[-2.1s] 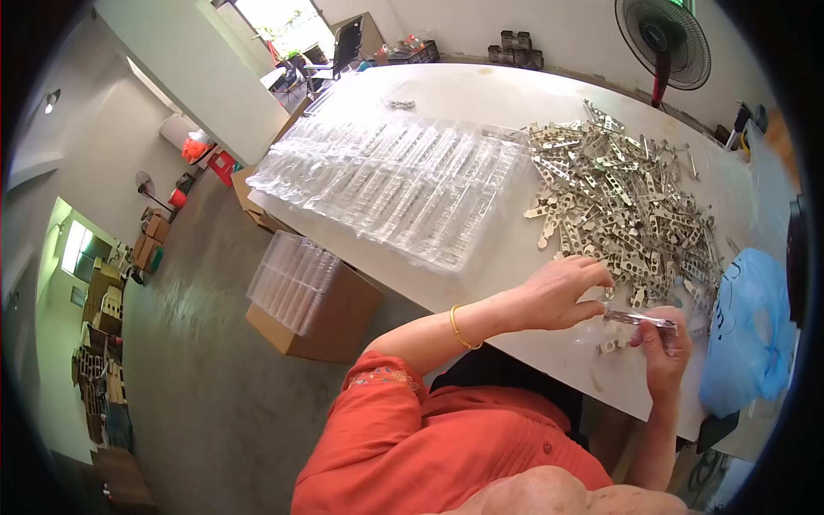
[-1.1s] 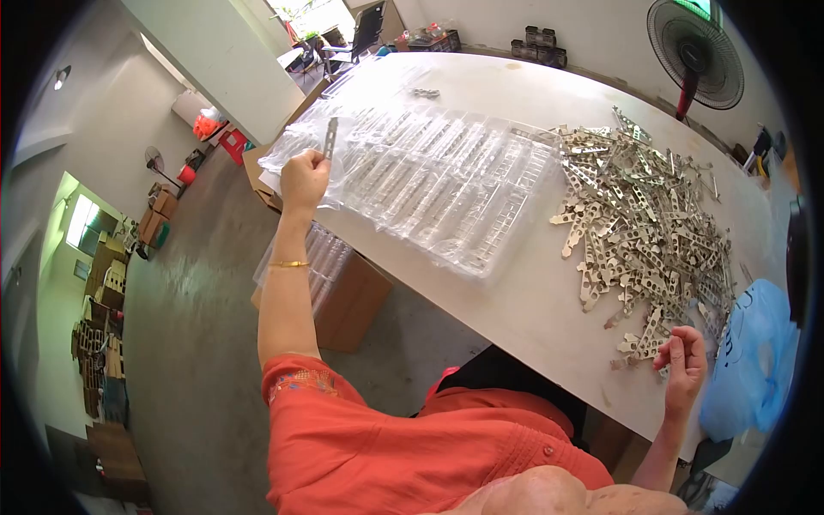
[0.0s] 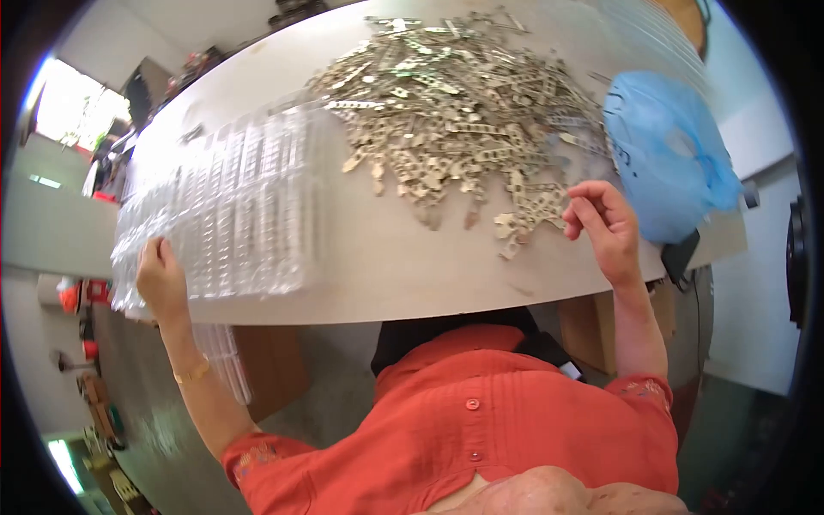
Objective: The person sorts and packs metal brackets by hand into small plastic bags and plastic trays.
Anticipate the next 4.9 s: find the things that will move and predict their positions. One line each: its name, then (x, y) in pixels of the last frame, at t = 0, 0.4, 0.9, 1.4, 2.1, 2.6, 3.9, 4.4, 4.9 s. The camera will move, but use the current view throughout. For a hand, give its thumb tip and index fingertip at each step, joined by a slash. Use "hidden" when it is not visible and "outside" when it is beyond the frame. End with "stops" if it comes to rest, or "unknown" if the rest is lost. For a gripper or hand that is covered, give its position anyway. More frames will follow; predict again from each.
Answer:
perforated metal bracket: hidden hidden hidden hidden (505, 196) (458, 189) (471, 221) (466, 212) (465, 213)
left hand: (164, 242)/(164, 241) (472, 303)/(485, 293) (469, 209)/(475, 199) (453, 202)/(458, 194) (449, 185)/(446, 170) (451, 189)/(444, 173) (477, 216)/(477, 196) (470, 203)/(467, 191) (469, 201)/(464, 193)
right hand: (581, 202)/(574, 194) (557, 231)/(555, 221) (524, 185)/(522, 176) (462, 150)/(460, 139) (495, 166)/(497, 169) (480, 199)/(479, 187) (490, 203)/(488, 190) (551, 156)/(550, 145) (555, 166)/(554, 162)

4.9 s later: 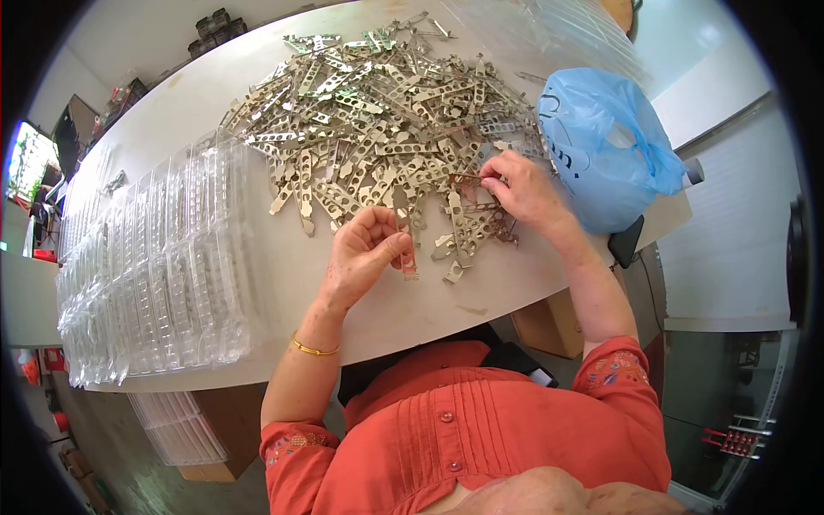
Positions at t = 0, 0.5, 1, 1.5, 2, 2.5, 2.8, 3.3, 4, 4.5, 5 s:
perforated metal bracket: (471, 178) (505, 181) (541, 241) (549, 242) (539, 230) (434, 244) stops
left hand: (409, 235)/(402, 227) (404, 229)/(398, 225) (409, 231)/(401, 226) (410, 230)/(401, 226) (408, 232)/(409, 233) (403, 232)/(408, 239) (407, 236)/(413, 244) stops
right hand: (493, 181)/(492, 176) (508, 181)/(512, 183) (546, 246)/(552, 250) (567, 239)/(557, 228) (540, 234)/(540, 235) (436, 244)/(435, 245) (435, 247)/(434, 248) unknown

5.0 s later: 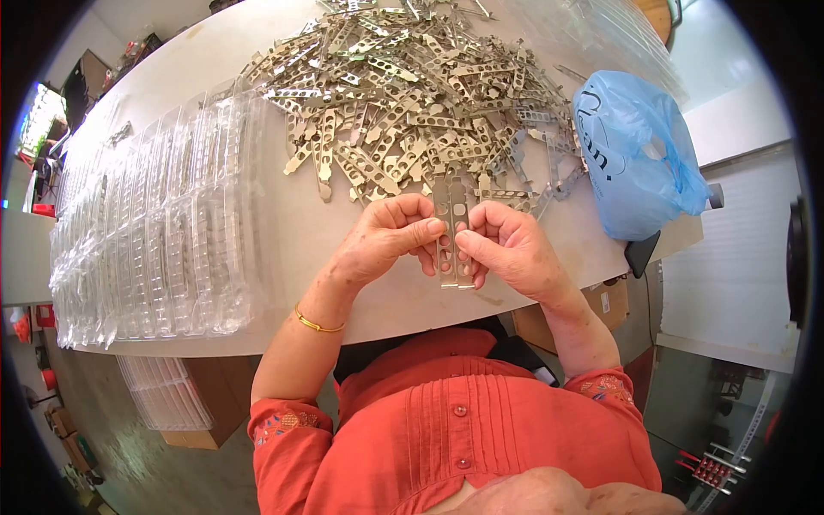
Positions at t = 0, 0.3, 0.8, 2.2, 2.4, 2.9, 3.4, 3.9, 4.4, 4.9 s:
left hand: (440, 219)/(439, 229) (439, 219)/(439, 226) (444, 221)/(447, 226) (444, 227)/(442, 198) (445, 229)/(443, 200) (445, 229)/(442, 201) stops

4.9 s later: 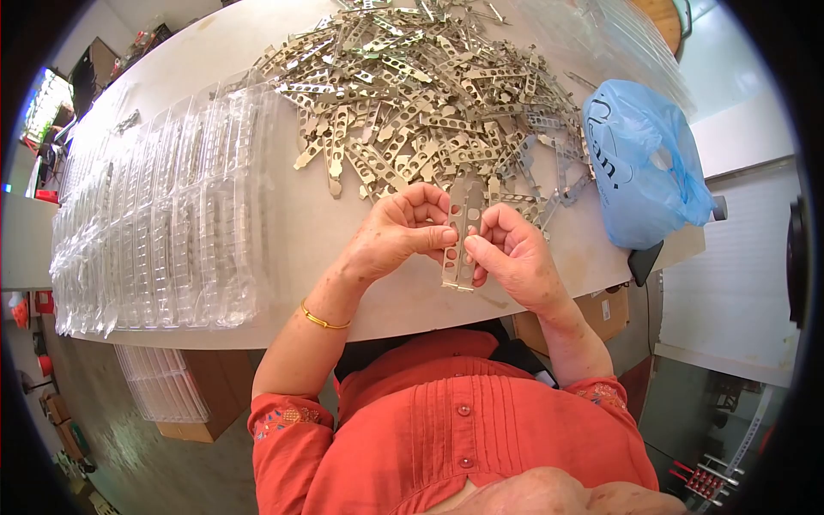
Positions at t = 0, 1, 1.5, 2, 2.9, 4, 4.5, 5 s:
perforated metal bracket: (455, 230) (454, 232) (453, 232) (453, 233) (454, 233) (456, 253) (456, 241) (454, 228)
perforated metal bracket: (471, 234) (471, 235) (470, 235) (470, 235) hidden (478, 210) (483, 193) (466, 227)

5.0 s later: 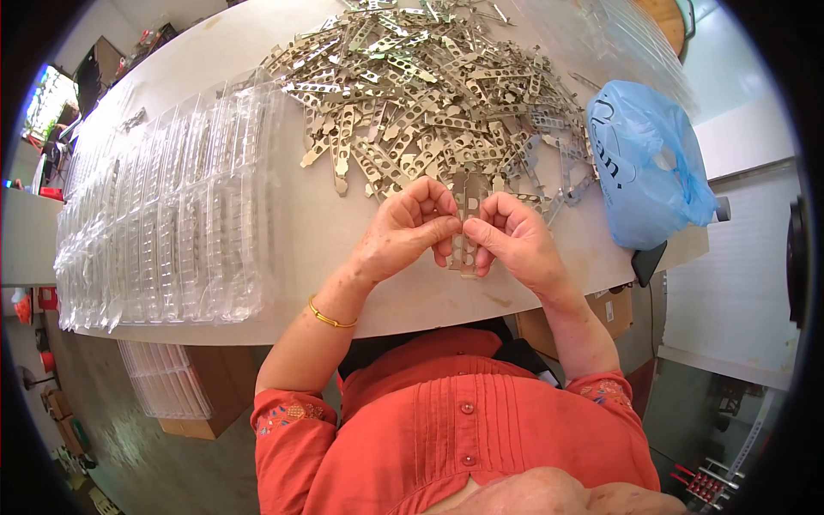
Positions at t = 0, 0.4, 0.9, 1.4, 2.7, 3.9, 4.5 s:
perforated metal bracket: (458, 225) (457, 226) (463, 228) (457, 237) (463, 251) (474, 216) (465, 214)
left hand: (460, 223)/(452, 211) (458, 219)/(453, 212) (462, 222)/(453, 212) (461, 224)/(460, 230) (467, 242)/(473, 250) (467, 227)/(478, 230) (459, 225)/(464, 230)
right hand: (474, 224)/(481, 227) (468, 224)/(477, 228) (475, 213)/(469, 215) (482, 210)/(477, 213) (497, 226)/(499, 210) (670, 170)/(666, 162) (659, 135)/(658, 137)

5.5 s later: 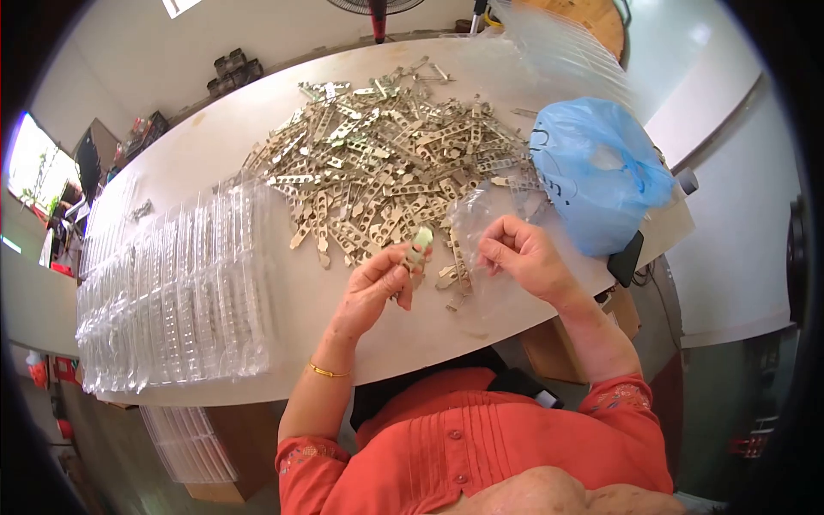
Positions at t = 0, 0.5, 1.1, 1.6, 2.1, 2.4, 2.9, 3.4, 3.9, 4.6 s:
perforated metal bracket: (413, 259) (412, 251) (426, 263) (405, 248) (415, 251) (404, 244) (396, 237) stops
perforated metal bracket: (415, 257) (413, 249) (428, 261) (407, 247) (416, 250) (406, 243) (397, 236) stops
small clear plastic bag: (479, 251) (448, 290) (444, 276) (459, 256) (470, 256) (468, 243) (465, 222) stops
left hand: (404, 266)/(419, 263) (403, 265)/(414, 261) (414, 275)/(426, 273) (400, 260)/(412, 262) (403, 264)/(414, 265) (396, 258)/(408, 256) (390, 254)/(404, 252) (391, 255)/(401, 250) (386, 253)/(396, 250) (392, 256)/(403, 252)
right hand: (487, 242)/(487, 246) (452, 277)/(458, 277) (462, 271)/(461, 266) (495, 242)/(496, 232) (509, 236)/(509, 220) (519, 218)/(519, 204) (502, 224)/(500, 226) (507, 219)/(506, 222) (501, 220)/(501, 222) (491, 221)/(488, 224)

